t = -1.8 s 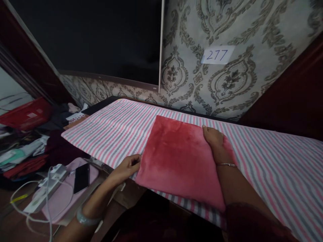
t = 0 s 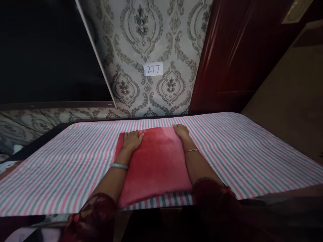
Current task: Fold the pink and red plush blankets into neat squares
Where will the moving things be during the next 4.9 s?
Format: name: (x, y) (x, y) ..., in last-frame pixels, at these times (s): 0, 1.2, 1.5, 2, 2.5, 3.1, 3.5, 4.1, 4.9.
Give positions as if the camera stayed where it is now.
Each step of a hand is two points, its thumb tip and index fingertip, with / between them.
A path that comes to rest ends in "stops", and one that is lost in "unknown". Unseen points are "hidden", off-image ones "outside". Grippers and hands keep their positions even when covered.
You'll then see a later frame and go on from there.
pink and red plush blanket: (154, 161) (154, 161) (147, 115) (155, 153) (155, 157) (156, 152) stops
left hand: (143, 134)/(138, 133) (125, 128)/(122, 129) (103, 99)/(100, 91) (113, 188)/(122, 178) (132, 156)/(131, 143) (145, 155)/(136, 143) (144, 139)/(138, 131) (127, 124)/(131, 121) (120, 125)/(124, 122)
right hand: (173, 125)/(175, 128) (174, 123)/(176, 123) (192, 93)/(192, 85) (201, 173)/(196, 169) (185, 151)/(183, 138) (171, 153)/(171, 141) (170, 129)/(168, 123) (182, 117)/(173, 114) (184, 122)/(178, 121)

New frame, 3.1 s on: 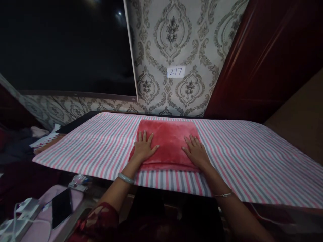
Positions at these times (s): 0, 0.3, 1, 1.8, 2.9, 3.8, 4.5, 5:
left hand: (159, 145)/(152, 134) (160, 130)/(155, 124) (145, 117)/(148, 115) (139, 117)/(142, 115) (135, 118)/(143, 112) (137, 114)/(142, 110) (129, 133)/(134, 131) (156, 150)/(155, 143)
right hand: (182, 147)/(184, 137) (184, 126)/(183, 121) (197, 118)/(188, 114) (198, 122)/(192, 121) (198, 123)/(193, 122) (206, 115)/(199, 114) (215, 136)/(205, 133) (190, 150)/(190, 141)

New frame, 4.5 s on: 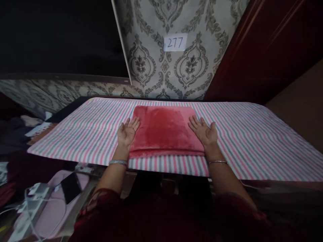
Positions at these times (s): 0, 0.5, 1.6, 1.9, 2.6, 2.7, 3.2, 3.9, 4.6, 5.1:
left hand: (123, 121)/(129, 119) (152, 138)/(152, 130) (156, 151)/(157, 136) (174, 148)/(180, 136) (175, 149)/(179, 138) (175, 149)/(179, 138) (155, 148)/(154, 132) (153, 151)/(155, 138) (147, 151)/(154, 142) (162, 154)/(167, 144)
right hand: (213, 120)/(203, 117) (188, 136)/(188, 127) (202, 146)/(204, 141) (201, 146)/(204, 139) (207, 152)/(204, 135) (207, 151)/(204, 136) (204, 144)/(204, 144) (194, 147)/(196, 135) (199, 149)/(188, 137) (197, 136)/(192, 130)

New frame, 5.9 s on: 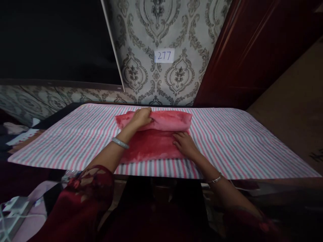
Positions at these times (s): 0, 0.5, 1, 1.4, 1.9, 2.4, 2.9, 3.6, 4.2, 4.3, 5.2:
left hand: (150, 119)/(151, 114) (151, 115)/(153, 110) (150, 118)/(153, 114) (150, 150)/(156, 140) (129, 151)/(137, 141) (135, 140)/(140, 132) (151, 136)/(147, 124) (151, 135)/(147, 124) (142, 117)/(138, 112) (142, 118)/(138, 114) (154, 129)/(152, 120)
right hand: (173, 141)/(170, 135) (170, 152)/(167, 150) (169, 157)/(167, 149) (187, 154)/(184, 152) (194, 145)/(193, 146) (189, 136)/(188, 129) (163, 135)/(164, 125) (162, 135)/(163, 126) (167, 117)/(169, 113) (167, 120)/(169, 115) (163, 128)/(161, 121)

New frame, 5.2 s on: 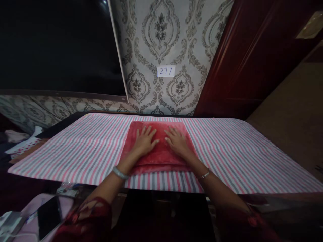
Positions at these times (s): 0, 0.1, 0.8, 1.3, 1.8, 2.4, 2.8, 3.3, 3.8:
left hand: (157, 140)/(155, 130) (162, 151)/(160, 140) (161, 155)/(160, 145) (152, 153)/(151, 141) (143, 159)/(141, 149) (139, 167)/(140, 153) (128, 162)/(136, 150) (130, 167)/(136, 156) (151, 145)/(151, 134)
right hand: (166, 138)/(164, 131) (163, 146)/(161, 138) (163, 150)/(160, 142) (173, 154)/(170, 145) (182, 162)/(178, 152) (187, 166)/(184, 152) (196, 163)/(187, 150) (197, 165)/(189, 153) (160, 148)/(158, 138)

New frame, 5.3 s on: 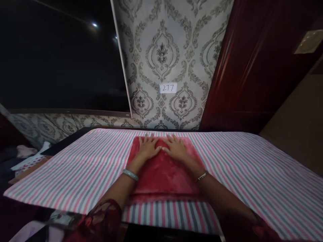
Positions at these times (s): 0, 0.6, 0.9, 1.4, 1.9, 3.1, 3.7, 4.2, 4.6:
left hand: (161, 148)/(158, 139) (159, 152)/(157, 144) (161, 152)/(158, 143) (162, 162)/(158, 149) (161, 174)/(157, 159) (165, 197)/(165, 178) (144, 176)/(146, 166) (146, 179)/(146, 167) (145, 179)/(145, 167)
right hand: (163, 149)/(162, 140) (164, 153)/(162, 145) (165, 153)/(164, 145) (167, 161)/(167, 149) (171, 173)/(171, 159) (167, 189)/(164, 175) (188, 169)/(184, 160) (190, 173)/(188, 163) (190, 173)/(188, 163)

